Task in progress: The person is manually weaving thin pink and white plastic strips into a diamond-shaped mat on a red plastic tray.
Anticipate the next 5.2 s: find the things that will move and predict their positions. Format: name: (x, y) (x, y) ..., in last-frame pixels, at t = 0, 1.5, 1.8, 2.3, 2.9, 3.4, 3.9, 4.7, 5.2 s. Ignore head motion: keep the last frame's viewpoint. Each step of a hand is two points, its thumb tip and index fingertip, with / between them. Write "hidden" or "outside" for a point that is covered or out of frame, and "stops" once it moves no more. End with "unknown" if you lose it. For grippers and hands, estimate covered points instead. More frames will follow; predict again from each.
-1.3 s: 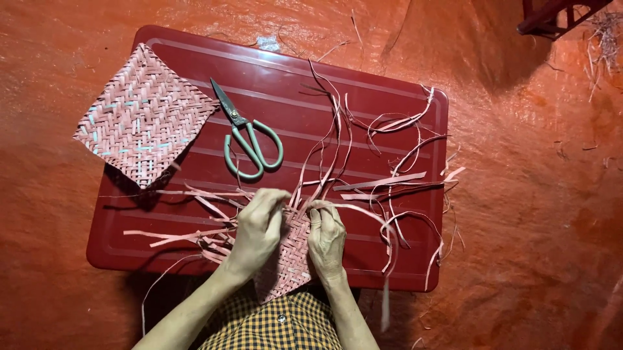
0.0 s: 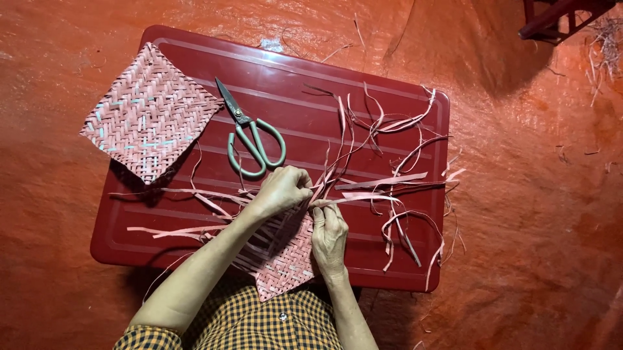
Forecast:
thin curled pink strip: (406, 122) (406, 122) (406, 122) (406, 122) (406, 122) (406, 122) (410, 116) (403, 128) (388, 148)
wide flat pink strip: (395, 192) (395, 192) (395, 192) (395, 192) (395, 192) (395, 192) (395, 192) (395, 192) (409, 191)
left hand: (310, 194)/(311, 194) (293, 225)/(300, 201) (294, 226)/(298, 199) (302, 206)/(297, 208) stops
right hand: (318, 207)/(312, 209) (315, 207)/(310, 208) (309, 208)/(308, 208) (310, 210)/(307, 210) (356, 197)/(355, 193) (408, 129)/(405, 127) (425, 111)/(417, 107) (414, 140)/(410, 136) (411, 192)/(412, 190)

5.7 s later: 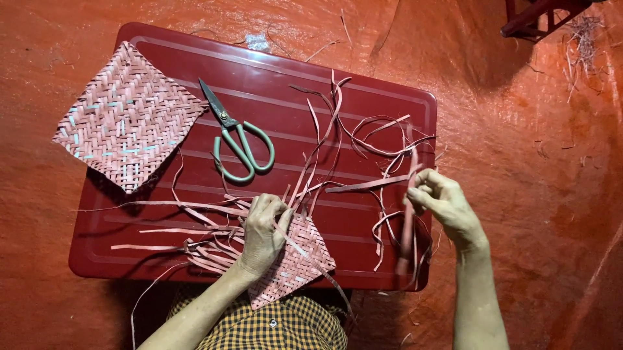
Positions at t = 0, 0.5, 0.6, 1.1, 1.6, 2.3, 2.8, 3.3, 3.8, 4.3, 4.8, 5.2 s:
wide flat pink strip: (410, 199) (385, 196) (386, 207) (348, 205) (324, 211) (299, 228) (299, 229) (298, 231) (297, 230) (295, 232) (305, 235) (305, 246)
right hand: (408, 189)/(410, 185) (385, 179)/(379, 180) (379, 176)/(374, 177) (353, 208)/(347, 205) (322, 212)/(320, 204) (294, 221)/(292, 212) (295, 221)/(292, 212) (301, 223)/(299, 218) (296, 224)/(294, 214) (299, 221)/(300, 216) (309, 241)/(308, 236) (301, 216)/(299, 208)

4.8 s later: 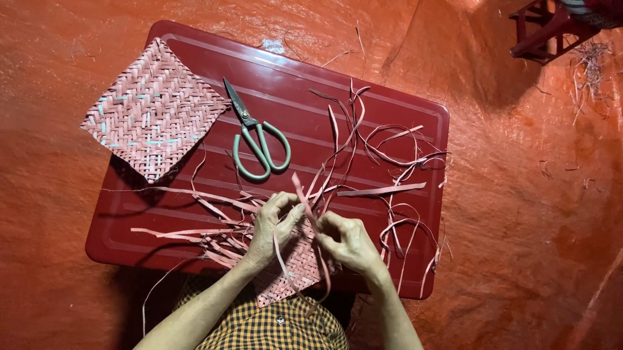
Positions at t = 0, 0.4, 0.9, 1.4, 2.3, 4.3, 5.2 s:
wide flat pink strip: (316, 233) (317, 243) (318, 247) (319, 248) (317, 253) (329, 257) (321, 255)
left hand: (302, 207)/(304, 206) (299, 206)/(304, 208) (296, 203)/(300, 205) (297, 205)/(299, 209) (297, 207)/(299, 212) (295, 193)/(300, 200) (294, 194)/(298, 201)
right hand: (319, 240)/(319, 235) (314, 214)/(313, 206) (298, 204)/(299, 200) (298, 206)/(299, 203) (301, 202)/(301, 206) unknown

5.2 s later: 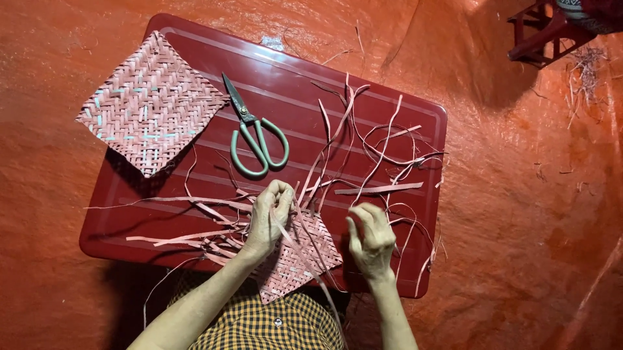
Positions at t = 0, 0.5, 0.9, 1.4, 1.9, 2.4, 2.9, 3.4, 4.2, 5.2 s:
wide flat pink strip: (316, 251) (349, 257) (380, 221) (389, 199) (383, 192) (376, 200) (366, 194) (363, 168) (366, 174) (354, 179)
left hand: (290, 189)/(295, 197) (291, 198)/(292, 203) (294, 211)/(298, 207) (296, 210)/(296, 210) (294, 209)/(296, 210) (294, 208)/(296, 209) (293, 210)/(295, 212) (293, 210)/(293, 214) (299, 210)/(292, 222) (296, 211)/(293, 217)
right hand: (345, 218)/(345, 211) (339, 240)/(329, 232) (323, 212)/(322, 206) (334, 186)/(331, 184) (314, 193)/(309, 191) (307, 197)/(305, 195) (306, 205)/(306, 203) (318, 192)/(316, 192) (317, 194)/(318, 195) (314, 202)/(314, 196)

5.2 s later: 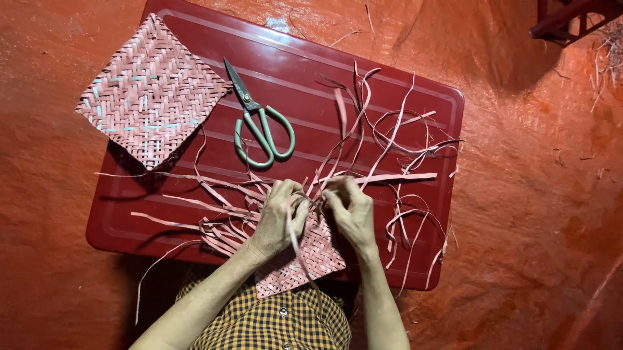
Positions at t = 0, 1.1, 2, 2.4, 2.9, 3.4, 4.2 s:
left hand: (304, 204)/(302, 211) (305, 208)/(300, 211) (304, 207)/(299, 211) (307, 205)/(301, 209) (289, 221)/(307, 189) (307, 207)/(307, 202) (302, 212)/(308, 213)
right hand: (323, 196)/(323, 190) (314, 224)/(321, 216) (323, 206)/(329, 206) (323, 209)/(323, 205) (305, 216)/(309, 212) (320, 205)/(318, 211) (327, 205)/(326, 207)

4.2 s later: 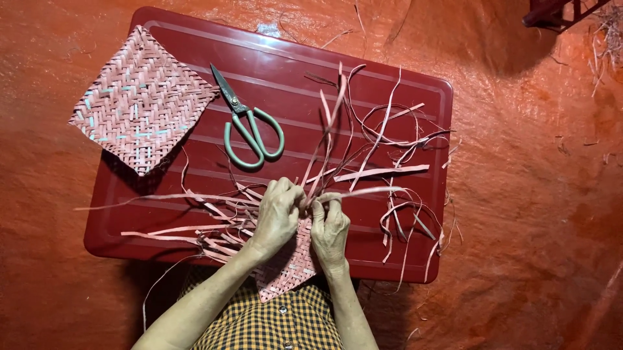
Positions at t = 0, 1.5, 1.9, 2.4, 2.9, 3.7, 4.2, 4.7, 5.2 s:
partly woven pink mat: (294, 255) (285, 250) (284, 252) (285, 253) (285, 253) (285, 253) (280, 252) stops
left hand: (294, 208)/(299, 210) (268, 230)/(280, 211) (276, 197)/(274, 176) (290, 188)/(295, 182) (289, 198)/(288, 194) (282, 216)/(281, 221) (267, 222)/(275, 207) (274, 216)/(279, 196) (269, 210)/(284, 203)
right hand: (317, 200)/(316, 202) (299, 217)/(300, 208) (298, 218)/(301, 211) (298, 219)/(299, 203) (299, 218)/(300, 202) (301, 220)/(295, 202) (301, 221)/(296, 202) (301, 219)/(295, 201) (308, 214)/(301, 199)

